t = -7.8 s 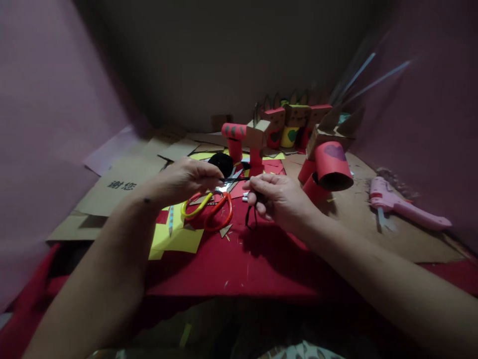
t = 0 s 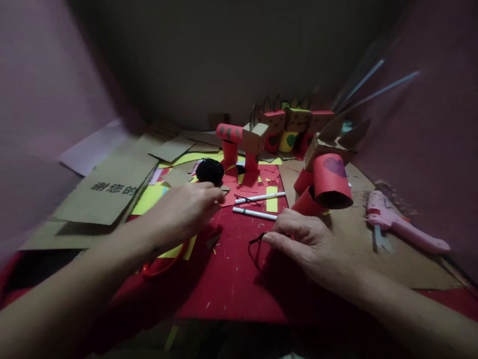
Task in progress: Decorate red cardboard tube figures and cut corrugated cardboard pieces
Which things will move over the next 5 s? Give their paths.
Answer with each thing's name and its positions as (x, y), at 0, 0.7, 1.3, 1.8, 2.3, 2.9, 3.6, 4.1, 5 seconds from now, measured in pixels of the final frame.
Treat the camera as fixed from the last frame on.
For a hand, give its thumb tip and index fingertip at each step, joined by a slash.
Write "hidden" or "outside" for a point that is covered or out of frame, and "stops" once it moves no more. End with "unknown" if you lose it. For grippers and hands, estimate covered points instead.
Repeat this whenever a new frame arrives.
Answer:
black yarn bundle: (258, 244) (264, 237) (271, 233) (269, 238) (285, 239) (278, 235) (267, 239) (270, 235) (279, 235)
left hand: (215, 204)/(218, 209) (245, 195)/(243, 200) (268, 239)/(265, 234) (269, 235)/(267, 249) (268, 228)/(266, 240) (264, 237)/(271, 231) (258, 219)/(252, 230) (273, 226)/(274, 227) (267, 250)/(269, 257)
right hand: (263, 234)/(279, 254) (270, 222)/(287, 242) (269, 224)/(286, 239) (264, 233)/(277, 247) (275, 215)/(277, 250) (271, 244)/(276, 249) (274, 244)/(270, 252) (279, 241)/(266, 246) (276, 235)/(263, 237)

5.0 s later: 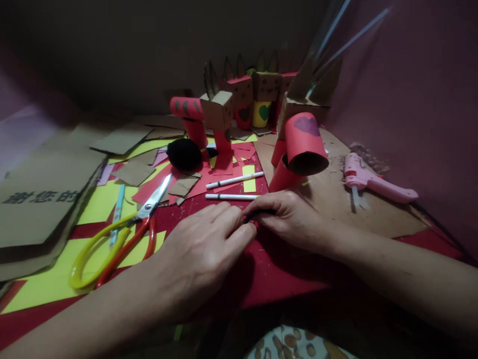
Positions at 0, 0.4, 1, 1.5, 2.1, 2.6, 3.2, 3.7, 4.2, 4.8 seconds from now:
black yarn bundle: (255, 215) (256, 217) (255, 219) (251, 223) (250, 224) (250, 214) (242, 212) (254, 220) (248, 214) (260, 222)
left hand: (241, 235)/(246, 241) (247, 234)/(243, 243) (247, 218)/(247, 224) (252, 211)/(242, 212) (253, 212)/(250, 211) (243, 205)/(240, 206) (244, 199)/(248, 201) (259, 197)/(264, 198) (243, 193)/(244, 190) (257, 202)/(260, 203)
right hand: (254, 216)/(239, 221) (253, 218)/(240, 223) (258, 214)/(240, 216) (260, 216)/(242, 218) (256, 218)/(241, 221) (251, 219)/(239, 203) (250, 206)/(237, 185) (257, 208)/(239, 179) (257, 209)/(239, 183) (256, 215)/(238, 187)

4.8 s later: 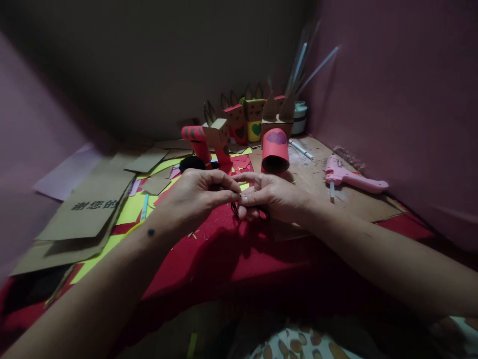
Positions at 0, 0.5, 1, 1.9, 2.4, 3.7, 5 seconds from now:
black yarn bundle: (243, 209) (243, 208) (240, 206) (240, 208) (238, 200) (244, 201) (239, 191)
left hand: (239, 195)/(241, 195) (242, 194)/(242, 193) (238, 187)/(236, 185) (230, 180)/(227, 176) (228, 177)/(226, 174) (238, 179)/(234, 177) (227, 183)/(228, 181)
right hand: (239, 204)/(228, 186) (240, 203)/(231, 189) (237, 203)/(225, 192) (228, 196)/(230, 210) (229, 198)/(233, 214) (237, 186)/(226, 184) (228, 173)/(234, 181)

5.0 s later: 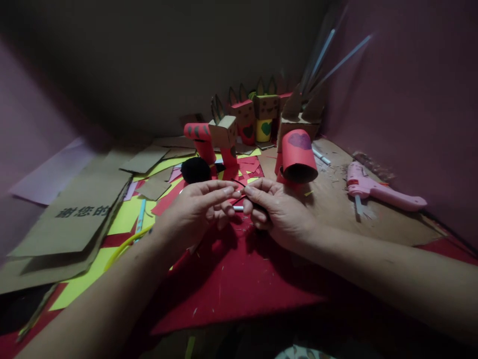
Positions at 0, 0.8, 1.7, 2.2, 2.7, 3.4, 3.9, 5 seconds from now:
black yarn bundle: (254, 205) (256, 211) (257, 219) (255, 216) (255, 213) (255, 215) (248, 209) (249, 211)
left hand: (240, 195)/(240, 191) (237, 193)/(238, 197) (247, 204)/(241, 209) (243, 207)/(240, 207) (242, 208)/(241, 210) (246, 209)/(241, 216) (249, 212)/(247, 210) (249, 210)/(248, 207)
right hand: (242, 184)/(248, 192) (241, 196)/(243, 199) (240, 206)/(243, 211) (238, 199)/(238, 208) (239, 200)/(240, 208) (239, 200)/(245, 207) (241, 196)/(249, 200) (242, 199)/(254, 203)

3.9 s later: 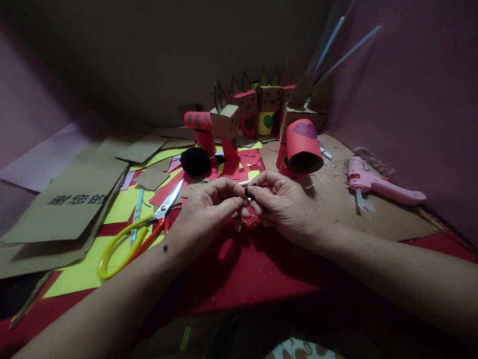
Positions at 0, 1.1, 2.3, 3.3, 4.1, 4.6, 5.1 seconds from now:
black yarn bundle: (250, 198) (251, 200) (263, 205) (261, 222) (260, 213) (259, 207) (253, 205)
left hand: (252, 201)/(249, 199) (251, 199)/(250, 197) (247, 220)/(234, 231) (247, 198)/(244, 209) (243, 209)/(241, 214) (250, 208)/(245, 216) (254, 210)/(249, 217)
right hand: (244, 185)/(252, 190) (245, 187)/(257, 192) (249, 181)/(261, 188) (236, 215)/(245, 213) (243, 203)/(257, 204) (248, 203)/(261, 200) (248, 198)/(259, 197)

